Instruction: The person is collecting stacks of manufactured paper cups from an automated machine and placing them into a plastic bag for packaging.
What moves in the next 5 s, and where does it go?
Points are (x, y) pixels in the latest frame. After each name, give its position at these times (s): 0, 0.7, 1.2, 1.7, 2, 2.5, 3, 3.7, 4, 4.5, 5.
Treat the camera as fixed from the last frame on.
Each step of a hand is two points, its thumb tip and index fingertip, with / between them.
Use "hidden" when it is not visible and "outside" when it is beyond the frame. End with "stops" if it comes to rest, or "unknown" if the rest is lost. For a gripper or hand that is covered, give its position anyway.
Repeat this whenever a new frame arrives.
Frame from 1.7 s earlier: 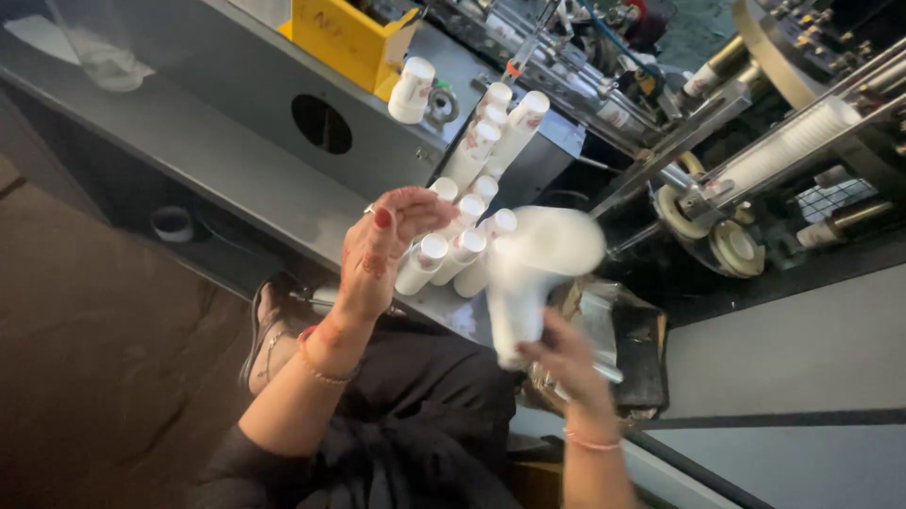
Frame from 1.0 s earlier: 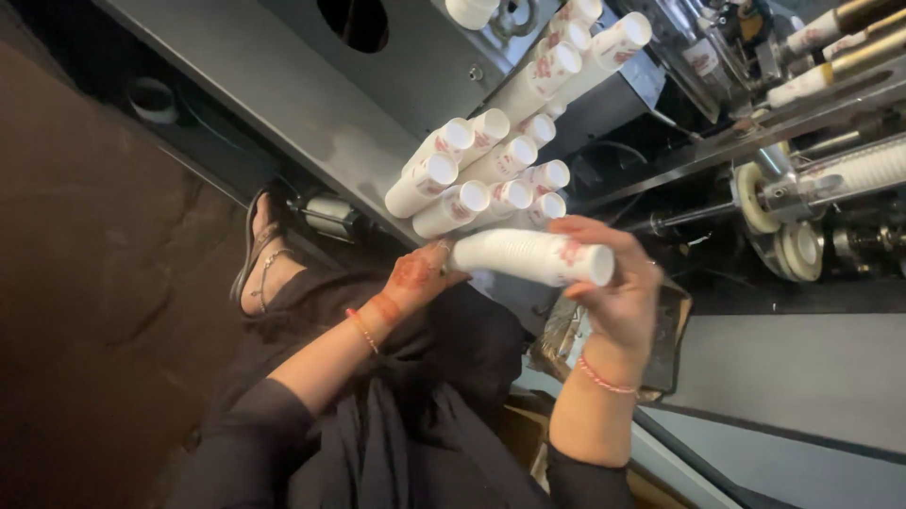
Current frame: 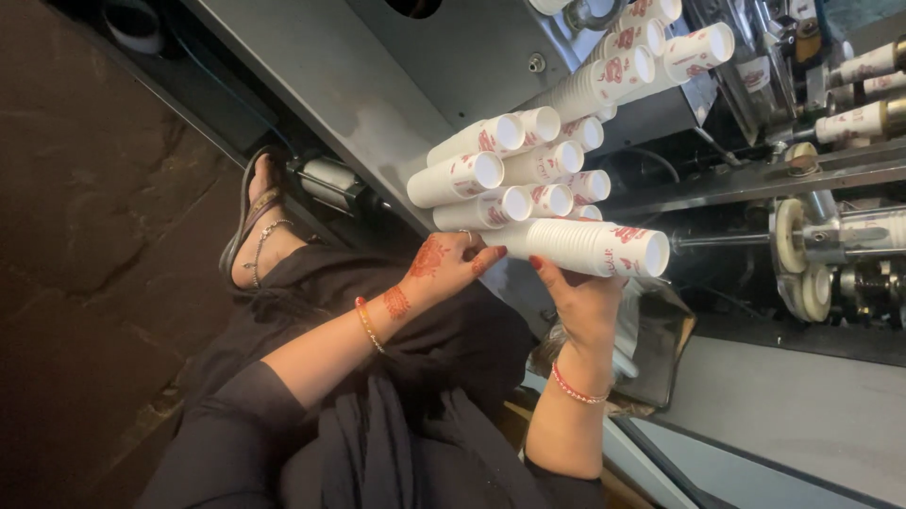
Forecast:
stack of paper cups: (566, 243) (635, 251) (575, 296) (520, 244) (521, 241) (523, 235) (533, 228) stops
stack of paper cups: (510, 238) (522, 246) (593, 242) stops
short stack of paper cups: (633, 252) (691, 254) (634, 316) (577, 255) (577, 248) (585, 240) (567, 270) (590, 253) stops
clear plastic bag: hidden hidden hidden hidden hidden hidden hidden (673, 313) (557, 386) (451, 378) (445, 387)
left hand: (500, 252)/(483, 258) (492, 267)/(480, 268) (518, 266)/(511, 266) (485, 259)/(477, 259) (500, 255)/(483, 261) (507, 252)/(486, 270) (479, 323)/(461, 322) (461, 354)/(451, 357) (481, 345)/(476, 347) (389, 309)/(406, 306) (446, 333)/(437, 333)
right hand: (536, 261)/(574, 224) (612, 259)/(656, 240) (592, 331)/(639, 276) (529, 268)/(559, 233) (528, 262)/(548, 237) (544, 252)/(585, 223) (547, 282)/(568, 278) (657, 325)/(662, 325) (588, 398)/(589, 386) (494, 415)/(509, 420) (495, 406)/(491, 400)

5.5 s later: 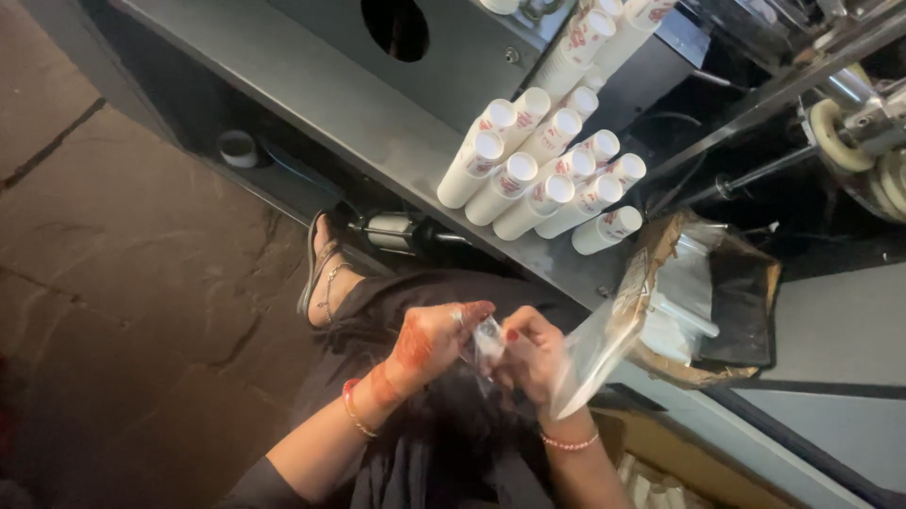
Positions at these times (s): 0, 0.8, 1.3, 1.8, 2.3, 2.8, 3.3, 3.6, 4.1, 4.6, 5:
stack of paper cups: (534, 208) (534, 208) (477, 313) (502, 413) (680, 471) hidden hidden hidden hidden hidden hidden
stack of paper cups: (579, 208) (579, 208) (579, 208) (579, 208) (579, 208) (579, 208) (579, 208) (579, 208) (579, 208) (579, 208) (565, 235)
clear plastic bag: (566, 361) (625, 225) (474, 324) (503, 401) (680, 467) hidden hidden hidden hidden hidden hidden
clear plastic bag: hidden hidden hidden hidden (483, 372) (485, 374) (509, 367) (570, 368) (614, 377) (662, 274) (603, 208)
left hand: (477, 321)/(489, 307) (527, 204)/(530, 201) (481, 268)/(479, 265) (520, 373)/(523, 335) (510, 335)/(503, 331) (515, 315)/(498, 311) (493, 326)/(485, 325) (501, 329)/(513, 318) (544, 330)/(528, 336) (583, 240)/(586, 238) (545, 222)/(544, 224)
right hand: (511, 327)/(506, 336) (587, 216)/(584, 193) (513, 259)/(517, 250) (561, 299)/(561, 296) (682, 436)/(693, 430) (499, 383)/(501, 380) (549, 376)/(536, 386) (538, 342)/(527, 327) (555, 326)/(557, 327) (627, 249)/(634, 237) (592, 230)/(598, 224)

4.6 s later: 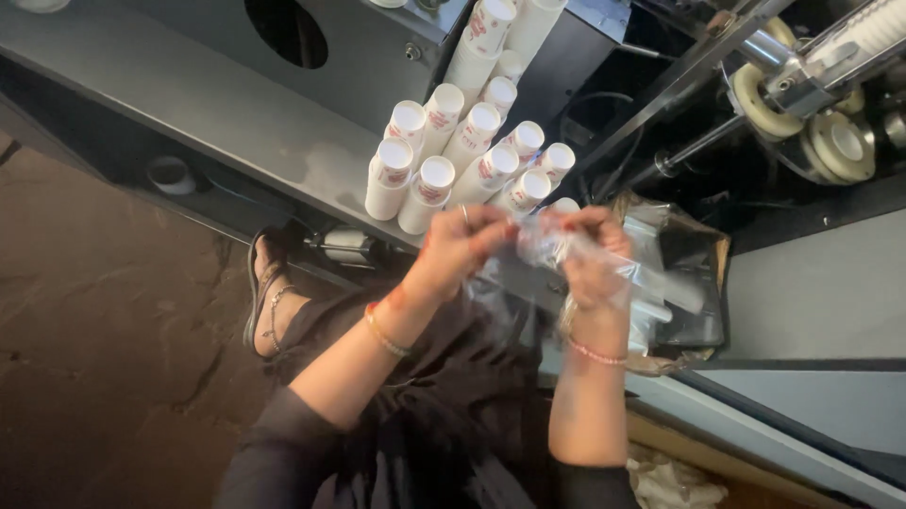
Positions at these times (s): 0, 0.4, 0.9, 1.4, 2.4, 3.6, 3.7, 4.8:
stack of paper cups: (521, 198) (504, 227) (448, 342) (463, 445) hidden hidden hidden hidden
stack of paper cups: (552, 165) (552, 165) (552, 165) (552, 165) (552, 165) (491, 225) stops
clear plastic bag: (595, 259) (540, 195) (445, 353) (470, 424) hidden hidden hidden hidden
clear plastic bag: hidden hidden hidden hidden (583, 390) (472, 355) (475, 357) (551, 344)
left hand: (514, 233)/(518, 230) (482, 216)/(484, 218) (451, 282)/(451, 279) (482, 414)/(486, 368) (545, 337)/(531, 334) (456, 329)/(455, 325) (459, 331)/(460, 326) (493, 358)/(485, 352)
right hand: (557, 238)/(564, 224) (532, 218)/(538, 211) (479, 281)/(482, 279) (514, 337)/(518, 333) (574, 319)/(525, 312) (505, 211)/(528, 198) (500, 220)/(521, 206) (481, 291)/(483, 294)

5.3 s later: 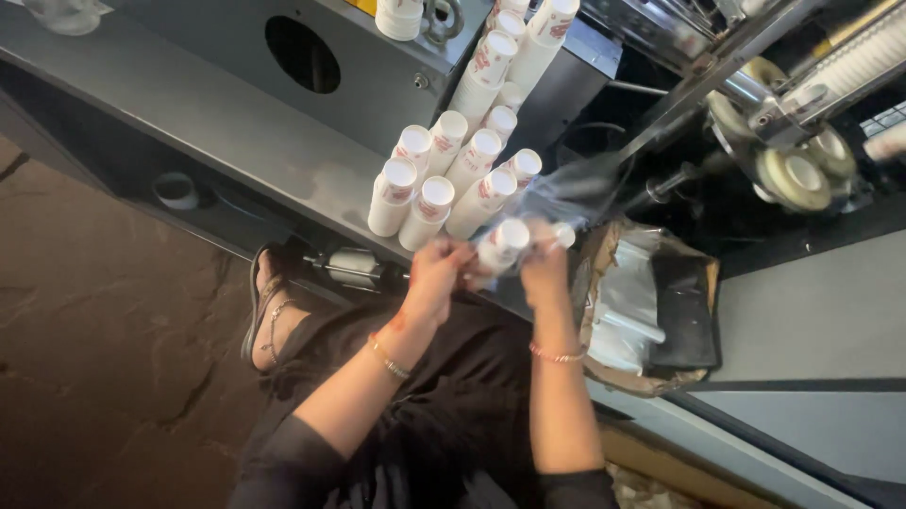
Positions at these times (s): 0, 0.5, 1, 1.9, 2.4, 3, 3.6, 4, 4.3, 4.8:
stack of paper cups: (495, 252) (449, 388) (461, 429) hidden hidden hidden hidden hidden hidden hidden
stack of paper cups: (521, 168) (521, 168) (521, 168) (521, 168) (521, 168) (521, 168) (521, 168) (521, 168) (521, 168) (504, 179)
stack of paper cups: (480, 204) (480, 204) (480, 204) (480, 204) (480, 204) (480, 204) (480, 204) (480, 204) (470, 222) (455, 233)
clear plastic bag: (545, 212) (449, 384) (461, 429) hidden hidden hidden hidden hidden hidden hidden
clear plastic bag: hidden hidden hidden (627, 265) (473, 374) (462, 358) (462, 352) (451, 353) (446, 368) (457, 378)
left hand: (471, 244)/(474, 248) (455, 281)/(454, 277) (491, 405)/(480, 368) (547, 442)/(530, 434) (471, 370)/(462, 356) (447, 330)/(451, 331) (419, 307)/(424, 312) (450, 320)/(438, 335) (448, 339)/(439, 344) (454, 352)/(455, 351)
right hand: (521, 249)/(516, 229) (466, 314)/(467, 313) (501, 382)/(506, 378) (623, 284)/(623, 274) (505, 370)/(510, 366) (487, 349)/(480, 343) (486, 345)/(502, 348) (503, 235)/(504, 226) (478, 221)/(498, 202) (512, 181)/(531, 165)

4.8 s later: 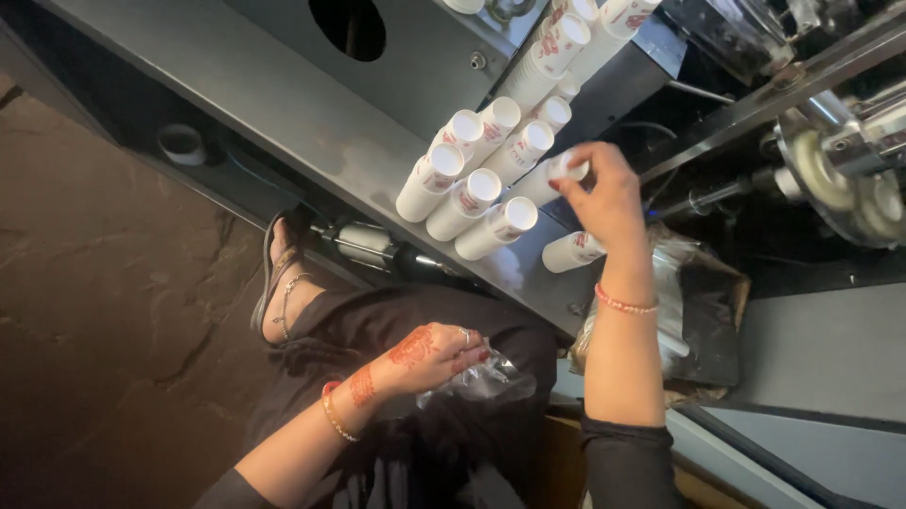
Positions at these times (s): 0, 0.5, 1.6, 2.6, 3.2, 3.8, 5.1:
stack of paper cups: (549, 180) (525, 254) (525, 254) (486, 409) (476, 459) hidden hidden
clear plastic bag: (484, 382) (494, 409) (571, 355) (483, 401) (474, 455) hidden hidden
left hand: (484, 355)/(482, 353) (486, 383)/(498, 380) (531, 333)/(535, 331) (500, 300)/(504, 289) (512, 426)/(495, 398) (608, 478)/(602, 448) (485, 346)/(470, 352)
right hand: (557, 182)/(580, 167) (565, 288)/(570, 274) (564, 295)/(565, 297) (509, 328)/(509, 326) (559, 392)/(521, 383) (558, 331)/(512, 343) (576, 399)/(528, 392)

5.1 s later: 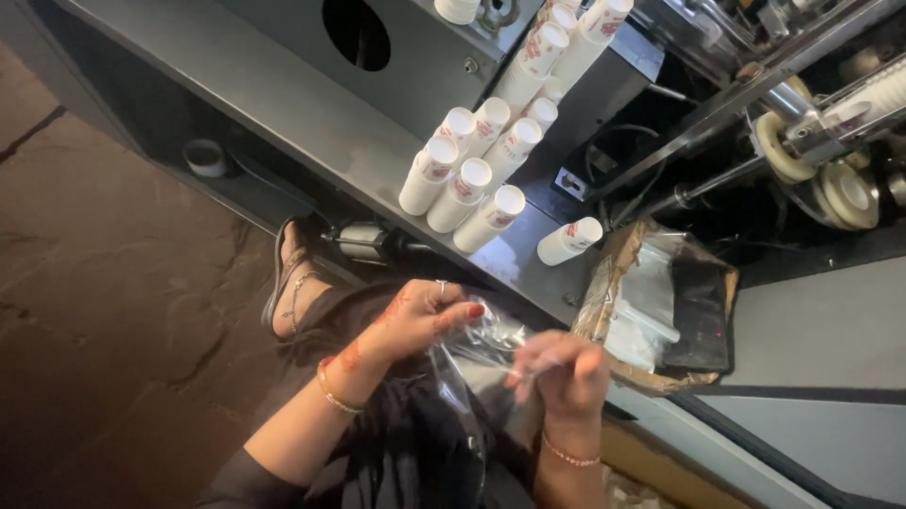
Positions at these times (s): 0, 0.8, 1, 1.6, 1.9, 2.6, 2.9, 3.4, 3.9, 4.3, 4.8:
stack of paper cups: (488, 219) (488, 219) (488, 219) (496, 252) (464, 346) (460, 445) (565, 364) hidden hidden hidden hidden
stack of paper cups: (510, 150) (510, 150) (510, 150) (510, 150) (510, 150) (510, 150) (510, 150) (510, 150) (510, 150) (510, 150) (503, 197)
clear plastic bag: (481, 365) (483, 393) (526, 349) (535, 231) (456, 364) (457, 442) (566, 369) hidden hidden hidden hidden
clear plastic bag: hidden hidden hidden hidden hidden hidden hidden (539, 405) (517, 344) (484, 315) (475, 349)
left hand: (480, 318)/(466, 326) (492, 358)/(480, 355) (497, 312)/(494, 317) (460, 259)/(462, 264) (467, 276)/(468, 271) (493, 379)/(473, 363) (552, 332)/(520, 324) (549, 315)/(533, 317) (479, 277)/(479, 285) (458, 263)/(458, 275) (465, 313)/(457, 311)
right hand: (563, 358)/(518, 354) (484, 311)/(489, 314) (501, 277)/(505, 281) (502, 243)/(499, 234) (485, 277)/(483, 273) (527, 373)/(500, 379) (552, 299)/(506, 301) (566, 341)/(522, 333) (522, 344)/(498, 346) (523, 226)/(526, 235) (519, 190)/(535, 176)

